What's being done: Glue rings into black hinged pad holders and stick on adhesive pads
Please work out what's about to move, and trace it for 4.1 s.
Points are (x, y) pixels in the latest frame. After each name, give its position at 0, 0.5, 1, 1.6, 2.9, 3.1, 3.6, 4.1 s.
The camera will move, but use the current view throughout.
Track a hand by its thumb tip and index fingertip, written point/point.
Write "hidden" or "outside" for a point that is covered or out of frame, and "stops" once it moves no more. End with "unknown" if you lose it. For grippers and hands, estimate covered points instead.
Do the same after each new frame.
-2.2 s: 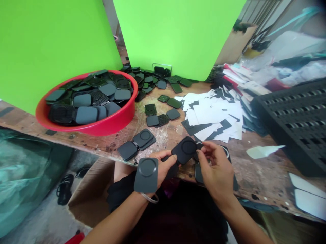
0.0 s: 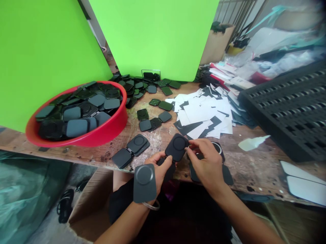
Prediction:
black hinged pad holder: (173, 157) (169, 155) (168, 156) (170, 159) (170, 163) (168, 161) (169, 166) (172, 169)
dark adhesive pad with embossed circle: (177, 147) (173, 146) (172, 148) (175, 149) (177, 168) (177, 167) (185, 155) (181, 160)
dark adhesive pad with embossed circle: (145, 183) (149, 190) (151, 191) (149, 187) (141, 178) stops
left hand: (172, 155)/(172, 154) (171, 156)/(171, 153) (169, 157)/(171, 154) (170, 157)/(172, 154) (169, 153)/(170, 159) (167, 151)/(166, 159) (165, 150)/(169, 159) (167, 152)/(171, 162)
right hand: (191, 147)/(188, 143) (181, 151)/(181, 139) (177, 147)/(180, 142) (181, 145)/(184, 149) (188, 172)/(185, 177) (191, 173)/(186, 178) (190, 152)/(191, 155) (184, 157)/(188, 159)

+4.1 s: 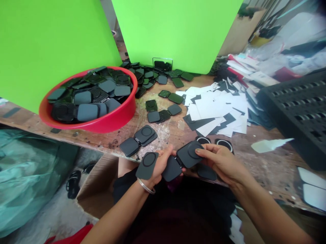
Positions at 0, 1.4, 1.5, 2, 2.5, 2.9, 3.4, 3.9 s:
dark adhesive pad with embossed circle: (191, 154) (191, 154) (191, 154) (191, 153) (192, 154) (191, 154) (192, 155) (182, 154)
dark adhesive pad with embossed circle: (147, 165) (149, 165) (149, 165) (150, 168) (150, 171) (150, 173) (150, 174) (138, 177)
left hand: (177, 144)/(178, 154) (186, 155)/(184, 158) (186, 155)/(185, 158) (185, 154)/(185, 157) (185, 155)/(187, 157) (184, 157)/(186, 162) (184, 158)/(187, 163) (171, 156)/(174, 158)
right hand: (194, 151)/(197, 154) (194, 150)/(198, 152) (194, 150)/(198, 152) (194, 150)/(195, 150) (196, 150)/(197, 154) (196, 150)/(199, 155) (195, 152)/(204, 150) (193, 137)/(191, 149)

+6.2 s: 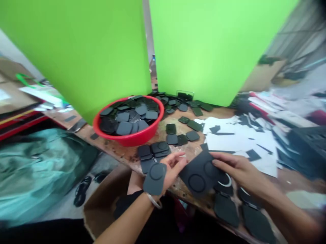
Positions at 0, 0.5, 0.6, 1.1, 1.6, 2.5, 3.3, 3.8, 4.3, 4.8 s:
black hinged pad holder: (225, 197) (225, 197) (225, 197) (225, 197) (225, 197) (225, 197) (225, 197) (228, 188) (205, 187) (199, 187)
dark adhesive pad with embossed circle: (155, 178) (154, 177) (155, 178) (159, 184) (162, 180) (171, 173) (192, 201) (207, 222) (167, 182) (165, 183)
dark adhesive pad with embossed circle: hidden (195, 168) (192, 167) (194, 173) (200, 168) (216, 158) (232, 162) (253, 164) (224, 175) (212, 177)
backing sheet with dark adhesive pads: hidden (194, 181) (194, 182) (193, 186) (199, 181) (204, 177) (195, 158) stops
left hand: (188, 162)/(186, 155) (190, 170)/(188, 169) (189, 170)/(188, 170) (192, 173)/(193, 173) (197, 171)/(196, 167) (205, 167)/(200, 160) unknown

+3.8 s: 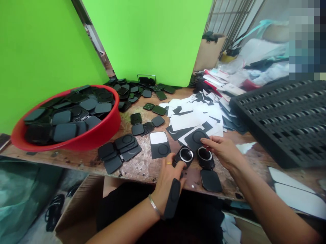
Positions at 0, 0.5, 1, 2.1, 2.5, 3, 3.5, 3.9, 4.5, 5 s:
black hinged pad holder: (183, 165) (163, 173) (158, 175) (162, 172) (162, 172) (163, 172) (165, 171) (166, 175) (137, 150) (145, 155)
dark adhesive pad with embossed circle: (172, 199) (130, 179) (128, 181) (131, 182) (133, 186) (135, 191) (133, 195) (134, 194) (125, 176) (174, 189)
dark adhesive pad with embossed circle: (197, 139) (177, 157) (171, 161) (172, 158) (172, 159) (172, 159) (173, 159) (173, 161) (139, 142) (144, 146)
left hand: (183, 180)/(186, 166) (161, 166)/(165, 164) (157, 166)/(164, 163) (161, 163)/(166, 159) (161, 162)/(166, 158) (160, 163)/(166, 156) (160, 164)/(165, 157) (164, 167)/(168, 164) (138, 149)/(136, 138) (184, 163)/(183, 149)
right hand: (199, 140)/(205, 146) (177, 157)/(179, 157) (171, 160)/(172, 161) (172, 159)/(176, 165) (173, 159)/(176, 164) (174, 158)/(177, 166) (174, 157)/(186, 165) (173, 150)/(175, 158) (179, 161)/(177, 161) (196, 183)/(196, 192)

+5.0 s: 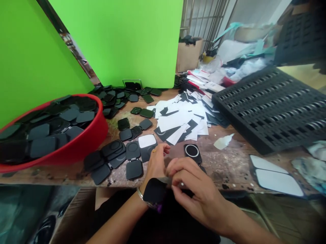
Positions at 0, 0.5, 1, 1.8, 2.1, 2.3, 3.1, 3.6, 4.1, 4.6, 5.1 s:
black hinged pad holder: (194, 161) (194, 161) (184, 170) (152, 186) (154, 186) (154, 185) (156, 183) (155, 184) (154, 184) (151, 186) (100, 166)
dark adhesive pad with embossed circle: (155, 190) (238, 174) (198, 158) (165, 172) (166, 171) (166, 171) (166, 170) (166, 169) (163, 169) (162, 169) (111, 155)
left hand: (170, 163)/(169, 149) (186, 163)/(183, 158) (191, 177)/(185, 156) (157, 184)/(166, 168) (157, 185)/(166, 168) (157, 184)/(166, 168) (161, 177)/(166, 166) (160, 177)/(165, 165) (158, 177)/(162, 164) (160, 178)/(162, 167) (104, 159)/(105, 155)
right hand: (176, 182)/(177, 190) (231, 175)/(235, 171) (202, 164)/(206, 166) (166, 165)/(175, 167) (168, 165)/(178, 166) (168, 165)/(178, 166) (170, 164)/(176, 166) (171, 163)/(175, 165) (170, 161)/(172, 164) (157, 163)/(162, 161) (129, 180)/(129, 163)

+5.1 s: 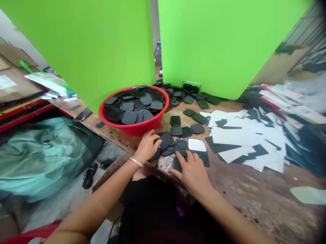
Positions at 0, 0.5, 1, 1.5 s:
black hinged pad holder: (180, 154) (173, 152) hidden hidden
dark adhesive pad with embossed circle: (181, 146) (174, 143) hidden hidden
stack of black hinged pad holders: (163, 148) (161, 155) (156, 173) (154, 172)
left hand: (161, 141)/(159, 138) (166, 154)/(154, 142) (170, 161)/(161, 149) (163, 156)/(154, 149)
right hand: (174, 168)/(178, 154) (170, 164)/(175, 154) (156, 180)/(163, 163) (160, 169)/(163, 167)

